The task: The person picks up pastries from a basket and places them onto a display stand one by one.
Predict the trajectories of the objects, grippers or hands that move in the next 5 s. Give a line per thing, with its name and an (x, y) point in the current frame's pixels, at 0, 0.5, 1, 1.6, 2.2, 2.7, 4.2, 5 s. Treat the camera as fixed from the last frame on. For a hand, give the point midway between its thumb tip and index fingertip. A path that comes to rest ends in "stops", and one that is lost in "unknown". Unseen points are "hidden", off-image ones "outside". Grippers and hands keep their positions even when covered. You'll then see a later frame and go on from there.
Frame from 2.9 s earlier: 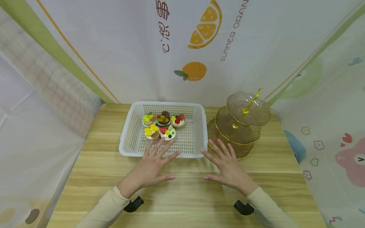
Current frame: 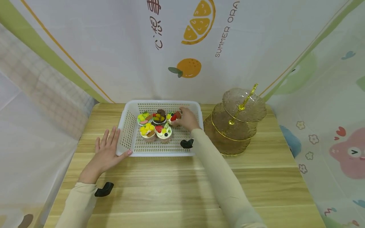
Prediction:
cream cupcake with strawberry and pink topping: (174, 118) (174, 118) (174, 118) (174, 118) (174, 114) (179, 115) (246, 106) (248, 108)
right hand: (173, 115) (171, 119) (171, 119) (172, 118) (172, 115) (176, 115) (243, 106) (244, 109)

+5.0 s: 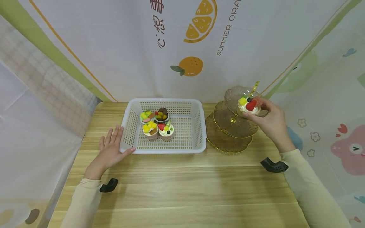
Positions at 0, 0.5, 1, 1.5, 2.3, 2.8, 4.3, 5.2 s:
right hand: (245, 107) (246, 107) (247, 110) (259, 114) (185, 120) (170, 108) (162, 114) (163, 113)

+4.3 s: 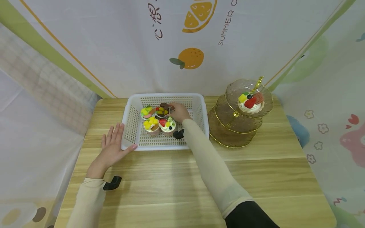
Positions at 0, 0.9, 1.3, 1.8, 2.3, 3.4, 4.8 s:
chocolate fruit cupcake: (163, 111) (164, 109) (168, 100) (176, 99) (204, 116) (229, 114) (229, 115)
right hand: (163, 110) (164, 109) (167, 102) (175, 101) (204, 119) (229, 118) (218, 133)

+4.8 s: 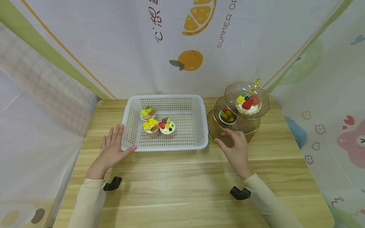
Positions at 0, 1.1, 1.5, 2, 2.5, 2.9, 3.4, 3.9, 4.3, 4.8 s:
cupcake with green, yellow and pink toppings: (148, 114) (148, 114) (148, 114) (148, 113) (148, 113) (148, 113) (149, 107) (159, 101) (185, 116) (241, 132)
right hand: (217, 134) (154, 107) (153, 109) (151, 111) (148, 115) (146, 116) (148, 113) (158, 104) (183, 118) (240, 134)

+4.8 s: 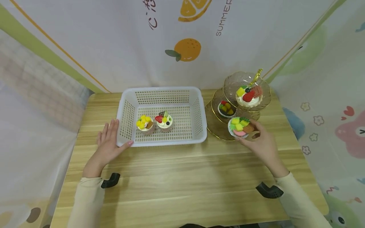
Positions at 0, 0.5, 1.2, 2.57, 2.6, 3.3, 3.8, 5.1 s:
cupcake with green, yellow and pink toppings: (241, 127) (252, 116) (250, 110) stops
right hand: (240, 128) (251, 117) (248, 111) (252, 110) (252, 111) (224, 131) (176, 115) (143, 124)

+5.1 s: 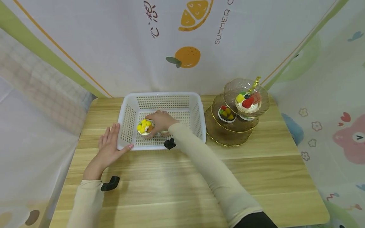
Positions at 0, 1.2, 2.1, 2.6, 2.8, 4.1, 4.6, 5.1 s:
yellow mango cupcake: (145, 127) (145, 112) (223, 131) (223, 139) (223, 137) (221, 128) stops
right hand: (143, 128) (145, 113) (222, 133) (224, 141) (222, 138) (220, 130) (220, 130) (225, 135)

